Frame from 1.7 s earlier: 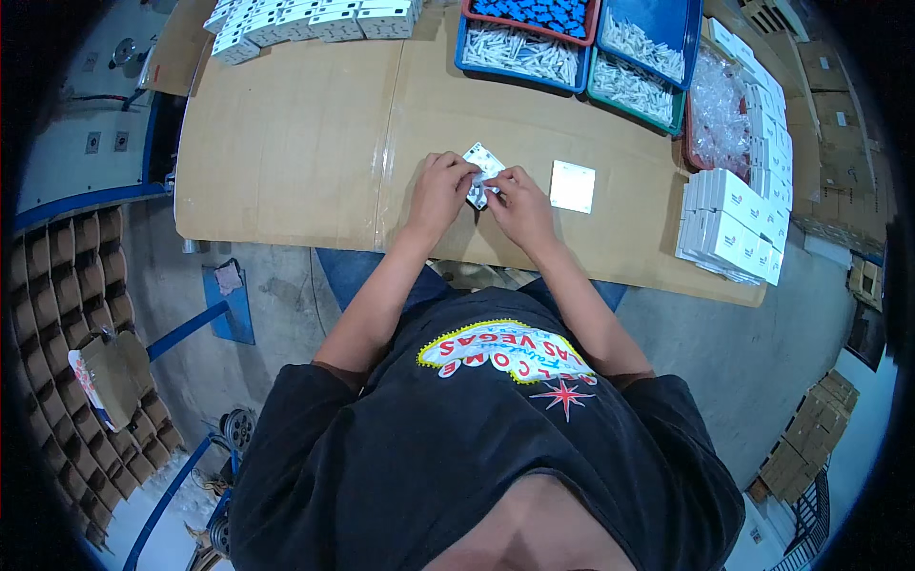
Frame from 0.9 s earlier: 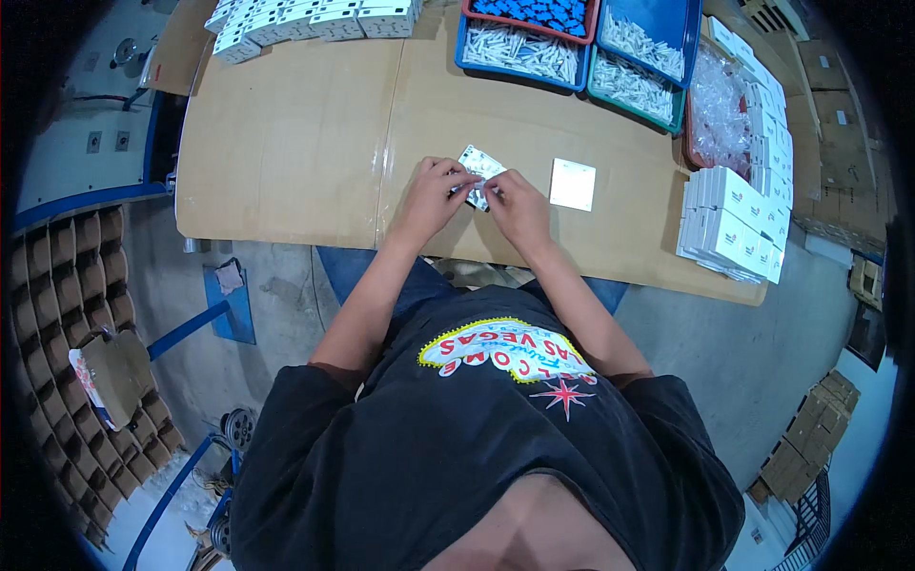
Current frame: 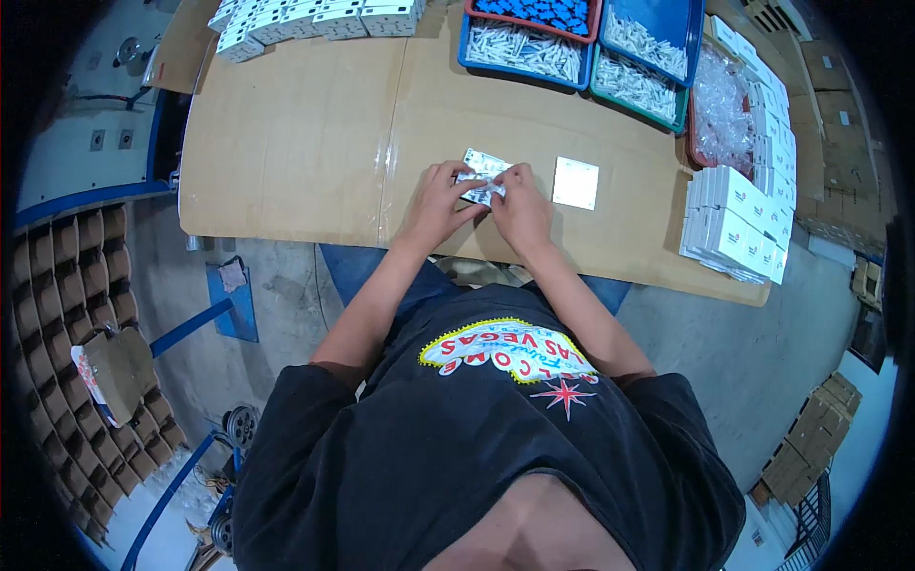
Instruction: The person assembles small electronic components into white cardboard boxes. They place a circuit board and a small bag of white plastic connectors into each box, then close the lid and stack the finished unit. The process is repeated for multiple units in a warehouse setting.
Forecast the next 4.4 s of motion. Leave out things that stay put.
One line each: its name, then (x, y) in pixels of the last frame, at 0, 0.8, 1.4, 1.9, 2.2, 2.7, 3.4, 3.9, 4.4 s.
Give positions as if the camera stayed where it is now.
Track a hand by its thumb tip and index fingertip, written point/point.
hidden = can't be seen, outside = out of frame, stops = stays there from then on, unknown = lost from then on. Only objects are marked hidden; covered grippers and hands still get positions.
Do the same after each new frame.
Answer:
small clear bag of white parts: (483, 186) (500, 176) (500, 185) stops
small blue connector: hidden hidden hidden outside outside (516, 145) (486, 159) stops
left hand: (479, 209)/(482, 183) (496, 203)/(475, 141) (504, 206)/(478, 149) unknown
right hand: (496, 195)/(500, 185) (520, 190)/(522, 180) (579, 9)/(579, 5) outside outside (510, 152)/(519, 142) (488, 170)/(490, 155) (492, 172)/(491, 156) (503, 183)/(503, 155)

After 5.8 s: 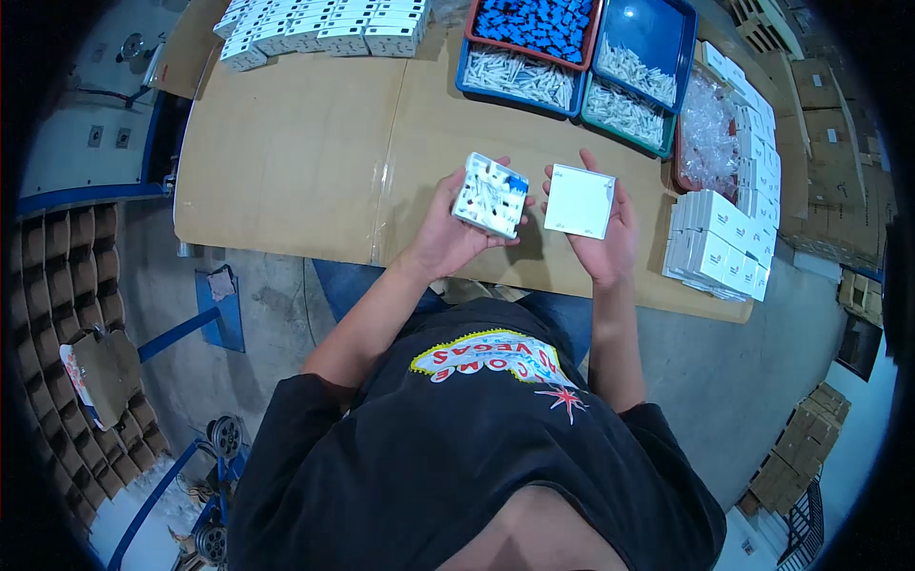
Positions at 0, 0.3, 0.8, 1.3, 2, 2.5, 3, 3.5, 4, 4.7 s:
white square plastic box base: (490, 196) (504, 206) (505, 211) (505, 211) (503, 212) (503, 213) (487, 229) (506, 212) stops
white square lid with logo: (579, 201) (555, 192) (516, 205) (517, 207) (513, 209) (516, 212) (504, 219) (544, 173) (520, 174) (520, 182)
small clear bag of white parts: (489, 193) (504, 204) hidden hidden hidden hidden hidden (503, 209) (503, 207) (505, 199)
small blue connector: (516, 184) (528, 198) hidden hidden hidden hidden hidden (529, 238) (532, 233) (532, 228)
left hand: (462, 169)/(510, 164) (476, 172)/(523, 174) (485, 178)/(520, 186) (489, 179)/(523, 190) (485, 186)/(518, 193) (487, 189)/(521, 200) (464, 174)/(515, 189) (469, 172)/(532, 196) (468, 171)/(529, 193) (473, 170)/(521, 177)
right hand: (621, 183)/(577, 156) (546, 216)/(552, 165) (492, 236)/(503, 181) (492, 240)/(504, 184) (491, 246)/(495, 189) (496, 246)/(505, 186) (505, 273)/(501, 199) (552, 148)/(524, 150) (514, 152)/(508, 164) (496, 174)/(494, 172)

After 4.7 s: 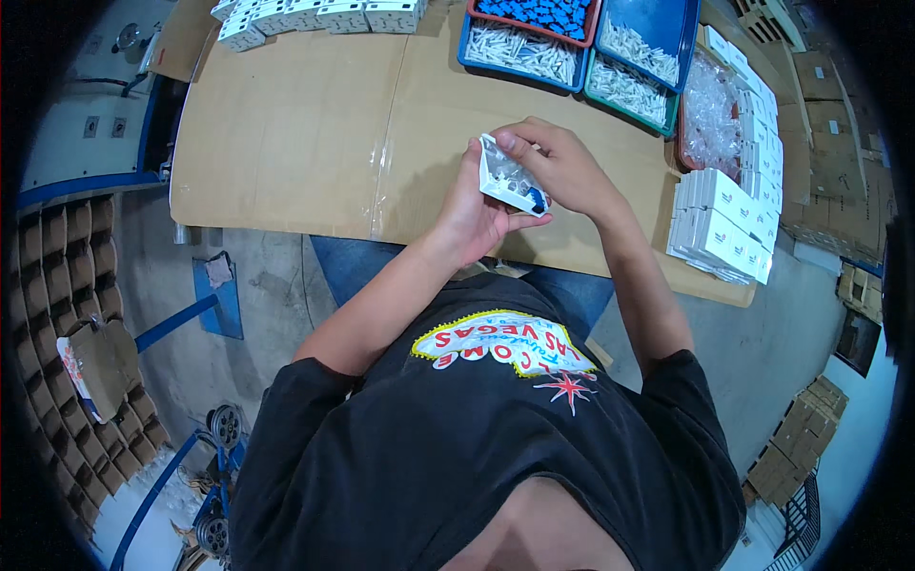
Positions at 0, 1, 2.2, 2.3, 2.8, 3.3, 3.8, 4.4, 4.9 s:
white square lid with logo: (523, 151) hidden (513, 153) (513, 153) (507, 160) (502, 179) (506, 178) (511, 178) (514, 185)
left hand: (475, 139)/(525, 147) (483, 148)/(527, 164) (481, 144)/(527, 163) (480, 145)/(526, 163) (478, 146)/(521, 161) (472, 147)/(516, 160) (481, 145)/(516, 155) (493, 161)/(514, 166) (507, 187)/(508, 169)
right hand: (500, 141)/(497, 142) (500, 165)/(493, 162) (530, 163)/(506, 146) (530, 160)/(505, 146) (522, 171)/(502, 152) (505, 196)/(492, 161) (496, 206)/(496, 146) (543, 154)/(524, 171) (532, 170)/(530, 154)

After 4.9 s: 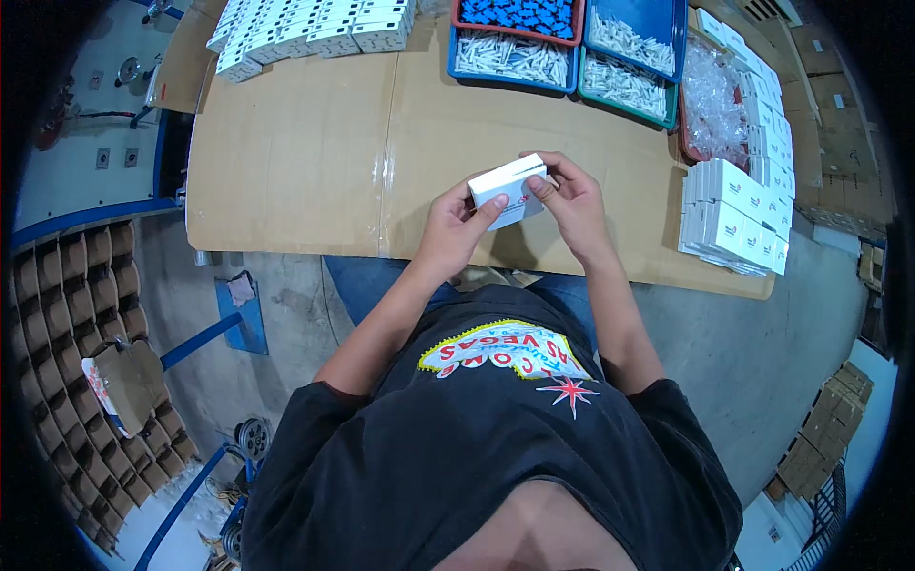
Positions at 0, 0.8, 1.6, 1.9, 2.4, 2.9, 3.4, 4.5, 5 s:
white square plastic box base: (509, 187) (497, 181) (505, 208) (496, 214) (451, 213) (361, 190) (181, 44) (205, 5) (195, 10)
white square lid with logo: (510, 196) (497, 180) (504, 217) (495, 225) (455, 214) (357, 180) (180, 42) (203, 3) (193, 7)
left hand: (503, 198)/(504, 179) (481, 184)/(481, 167) (494, 208)/(495, 179) (488, 205)/(488, 184) (463, 192)/(476, 183) (365, 170)/(361, 162) (361, 160)/(351, 153) (369, 171)/(350, 161) (366, 169)/(350, 160)
right hand: (527, 179)/(525, 163) (518, 188)/(517, 172) (519, 225)/(522, 194) (514, 225)/(519, 200) (479, 217)/(503, 167) (471, 182)/(473, 163) outside outside outside

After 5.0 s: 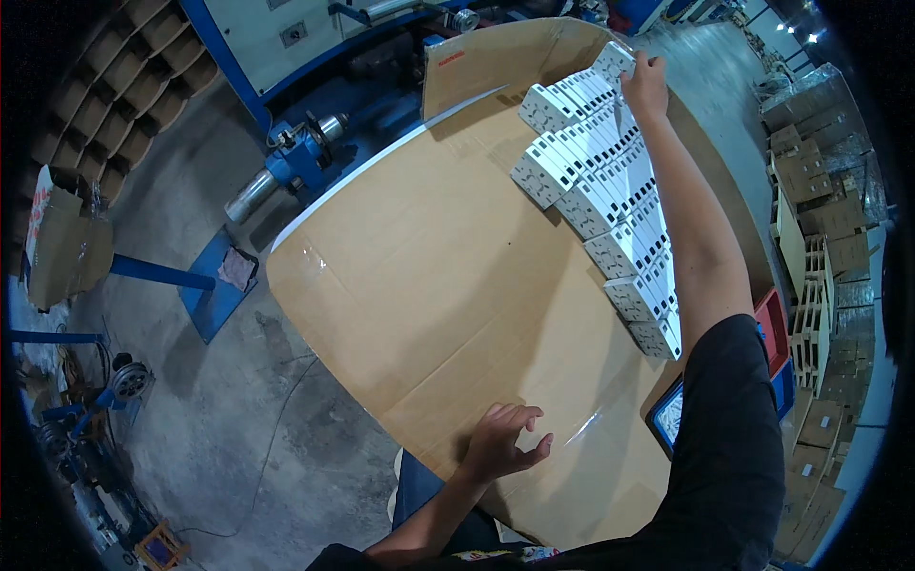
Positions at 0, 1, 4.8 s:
right hand: (624, 72)/(636, 58) (568, 500)/(571, 492) (584, 543)/(585, 537)

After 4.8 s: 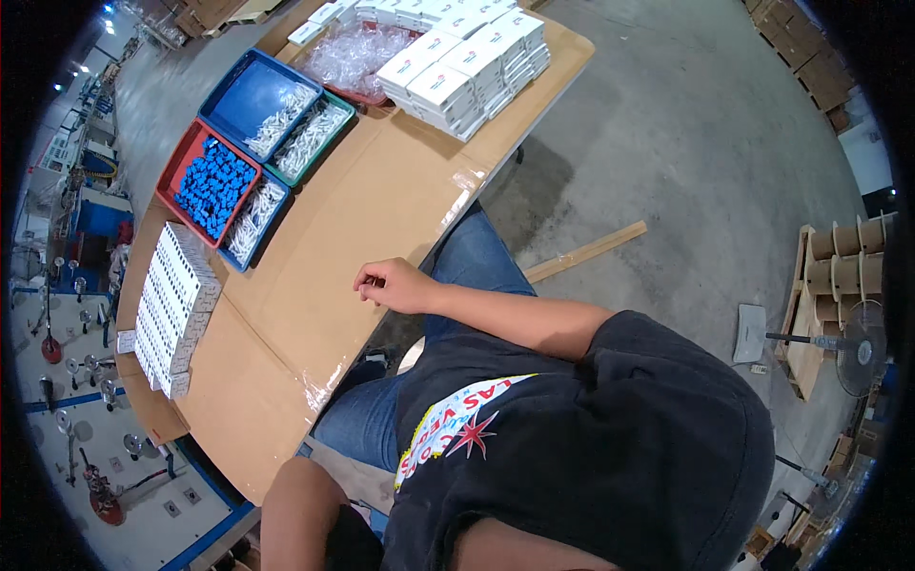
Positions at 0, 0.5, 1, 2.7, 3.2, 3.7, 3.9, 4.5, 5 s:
right hand: (363, 291)/(360, 290) (364, 298)/(361, 299) (365, 298)/(361, 298) (389, 303)/(387, 304) (402, 298)/(400, 300) (397, 303)/(393, 305) (397, 302)/(393, 305) (403, 288)/(397, 291) (467, 207)/(459, 206)

